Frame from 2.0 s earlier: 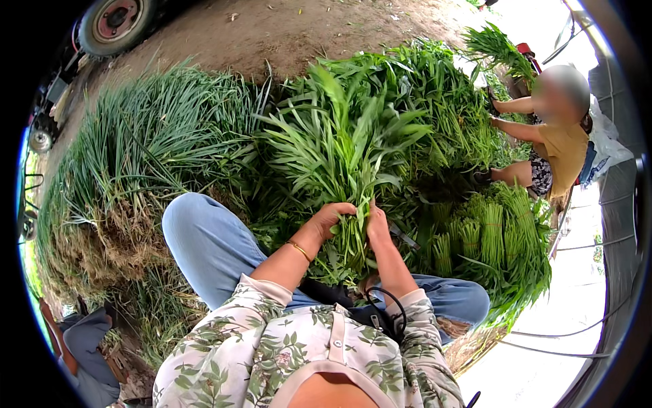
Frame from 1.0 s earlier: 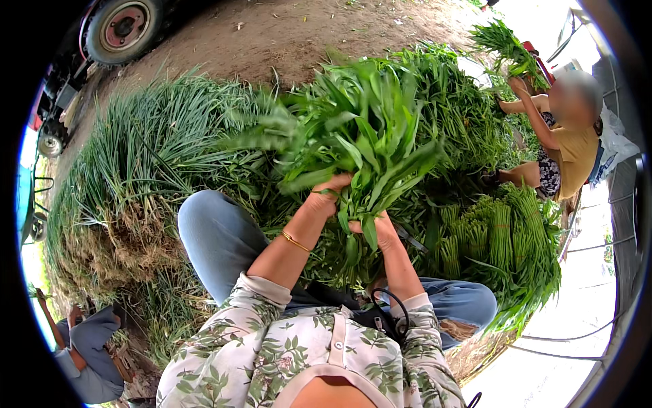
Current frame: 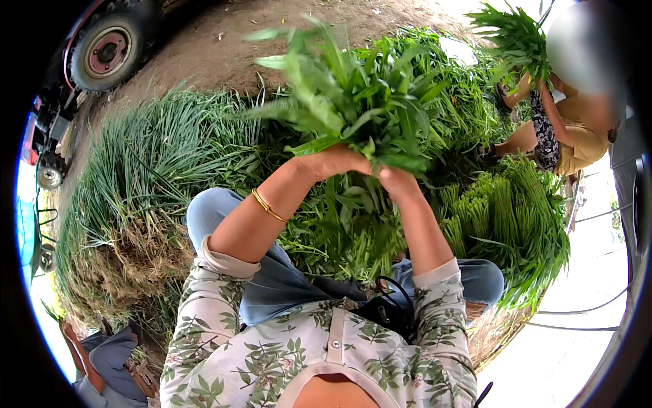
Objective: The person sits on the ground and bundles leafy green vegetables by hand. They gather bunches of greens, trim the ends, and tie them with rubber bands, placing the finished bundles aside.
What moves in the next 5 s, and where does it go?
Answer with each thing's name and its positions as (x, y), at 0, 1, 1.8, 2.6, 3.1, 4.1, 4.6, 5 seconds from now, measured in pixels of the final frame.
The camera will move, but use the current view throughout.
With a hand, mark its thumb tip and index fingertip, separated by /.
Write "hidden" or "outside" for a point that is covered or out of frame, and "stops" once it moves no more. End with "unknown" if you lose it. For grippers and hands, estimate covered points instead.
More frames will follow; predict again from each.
bunch of water spinach: (357, 138) (225, 92) (246, 133) (212, 123) (215, 125) (205, 92) (205, 83) (235, 62)
metal-tined hand comb: (401, 221) (397, 218) (358, 169) (393, 204) (366, 213) (365, 200) (369, 202) (340, 184)
left hand: (390, 182)/(395, 143) (205, 87)/(222, 82) (238, 145)/(243, 141) (190, 145)/(200, 128) (201, 129)/(217, 111) (209, 91)/(208, 81) (220, 65)/(213, 57) (240, 48)/(230, 42)
right hand: (360, 160)/(363, 148) (404, 222)/(403, 221) (359, 174)/(354, 174) (406, 212)/(399, 219) (382, 212)/(381, 218) (375, 207)/(375, 211) (377, 207)/(376, 210) (348, 195)/(352, 197)

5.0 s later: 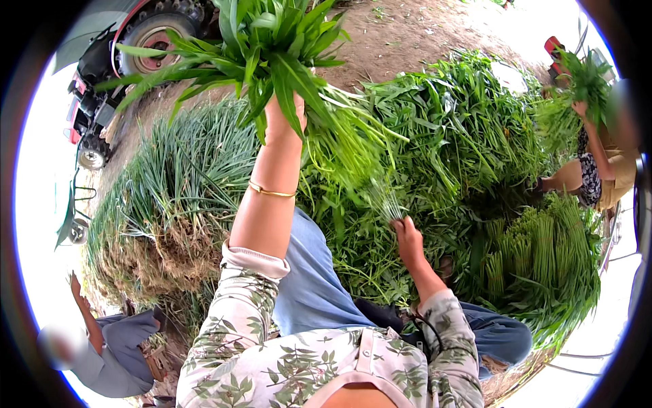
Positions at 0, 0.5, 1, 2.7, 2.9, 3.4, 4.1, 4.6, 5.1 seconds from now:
bunch of water spinach: (295, 82) (324, 84) (332, 86) (226, 142) (232, 146) (244, 136) (266, 152) (259, 111) (254, 79)
metal-tined hand comb: (391, 211) (374, 193) (381, 194) (394, 237) (428, 192) (430, 216) (415, 167) (424, 181) (436, 179)
left hand: (301, 68)/(290, 60) (300, 55)/(303, 53) (314, 53)/(312, 44) (187, 158)/(200, 133) (193, 163)/(207, 143) (226, 134)/(233, 114) (224, 155)/(244, 137) (223, 107)/(241, 77) (240, 48)/(261, 26)
right hand: (397, 223)/(400, 225) (378, 209)/(384, 211) (388, 211)/(393, 214) (407, 245)/(408, 238) (429, 210)/(428, 215) (435, 222)/(432, 228) (418, 177)/(409, 196) (425, 199)/(415, 206) (433, 197)/(420, 205)

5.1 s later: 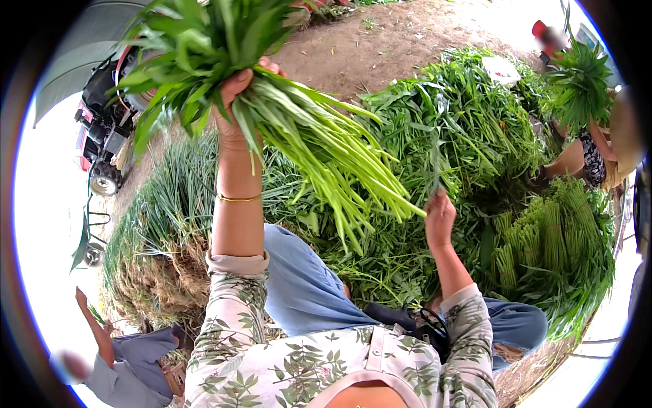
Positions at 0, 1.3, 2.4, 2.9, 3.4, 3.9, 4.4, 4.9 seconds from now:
bunch of water spinach: (260, 97) (317, 67) (374, 126) (440, 186) (412, 206) (405, 199) (414, 216) (417, 226)
metal-tined hand comb: (437, 176) (384, 187) (445, 261) stops
left hand: (245, 71)/(261, 50) (308, 27)/(303, 30) (371, 101)/(393, 79) (423, 136)/(409, 145) (423, 254)/(415, 231) (415, 247)/(420, 236) (417, 260)/(424, 248) (418, 264)/(428, 256)
right hand: (439, 196)/(428, 204) (398, 200)/(405, 203) (444, 152)/(411, 134) (434, 209)/(408, 195) (418, 210)/(417, 210) (423, 223)/(417, 222) (434, 232)/(428, 235) (436, 232)/(431, 236)

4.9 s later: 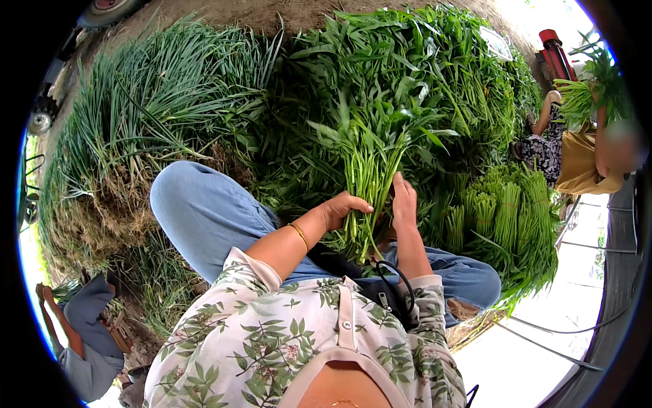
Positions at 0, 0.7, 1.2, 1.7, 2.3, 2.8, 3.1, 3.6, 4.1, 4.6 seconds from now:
left hand: (370, 210)/(380, 202) (371, 208)/(381, 199) (372, 219)/(377, 203) (371, 219)/(374, 202) (375, 213)/(381, 203) (382, 220)/(386, 206) (378, 222)/(382, 202) stops
right hand: (392, 177)/(384, 179) (380, 176)/(382, 175) (422, 158)/(428, 155) (401, 163)/(401, 168) (414, 201)/(414, 199) (386, 201)/(389, 201) (404, 176)/(405, 185) (434, 139)/(425, 139) (381, 203)/(384, 192) (432, 170)/(438, 162)

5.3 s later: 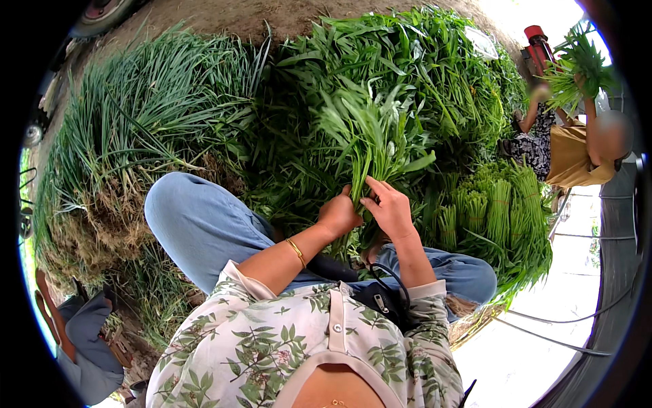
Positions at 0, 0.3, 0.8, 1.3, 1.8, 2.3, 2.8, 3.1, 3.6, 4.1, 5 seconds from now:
bunch of water spinach: (370, 163) (371, 165) (371, 164) (366, 168) (359, 166) (360, 157) (400, 199) (412, 168) (395, 187) (428, 223) (410, 158)
left hand: (359, 220)/(351, 190) (357, 220)/(349, 189) (362, 216)/(354, 187) (369, 212)/(371, 192) (363, 199)/(372, 200) (364, 198)/(373, 185) (373, 177)/(387, 219) (382, 179)/(375, 127) (430, 186)/(430, 152) (458, 254)/(478, 195) (441, 107)/(445, 74)
right hand: (366, 200)/(369, 181) (380, 191)/(383, 190) (386, 184)/(389, 183) (378, 186)/(383, 191) (389, 198)/(387, 208) (394, 202)/(408, 189) (388, 205)/(377, 173) (400, 160)/(402, 134) (413, 215)/(443, 173) (473, 244)/(523, 196) (441, 198)/(468, 132)

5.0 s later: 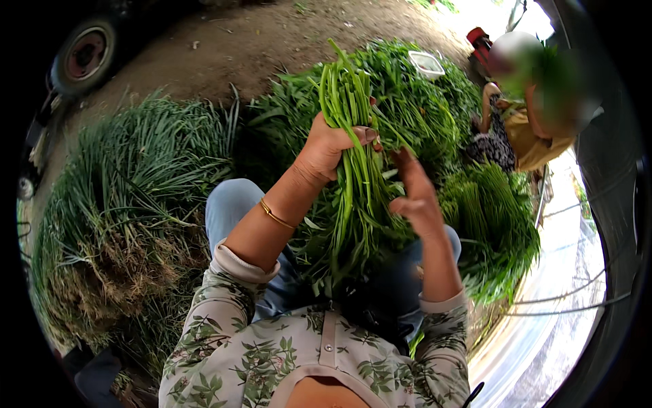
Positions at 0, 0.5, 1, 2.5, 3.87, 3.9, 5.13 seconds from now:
bunch of water spinach: (357, 178) (385, 191) (397, 197) (391, 194) (359, 177) (359, 178) (356, 169)
left hand: (369, 133)/(371, 106) (333, 111)/(351, 119) (368, 145)/(368, 116) (345, 188)/(341, 134) (374, 170)/(373, 158) (372, 166)/(372, 156) (372, 157)/(368, 139)
right hand: (390, 204)/(407, 146) (375, 193)/(376, 171) (397, 196)/(382, 175) (379, 189)/(387, 169) (387, 135)/(388, 137) (393, 133)/(391, 136) (383, 129)/(371, 126)

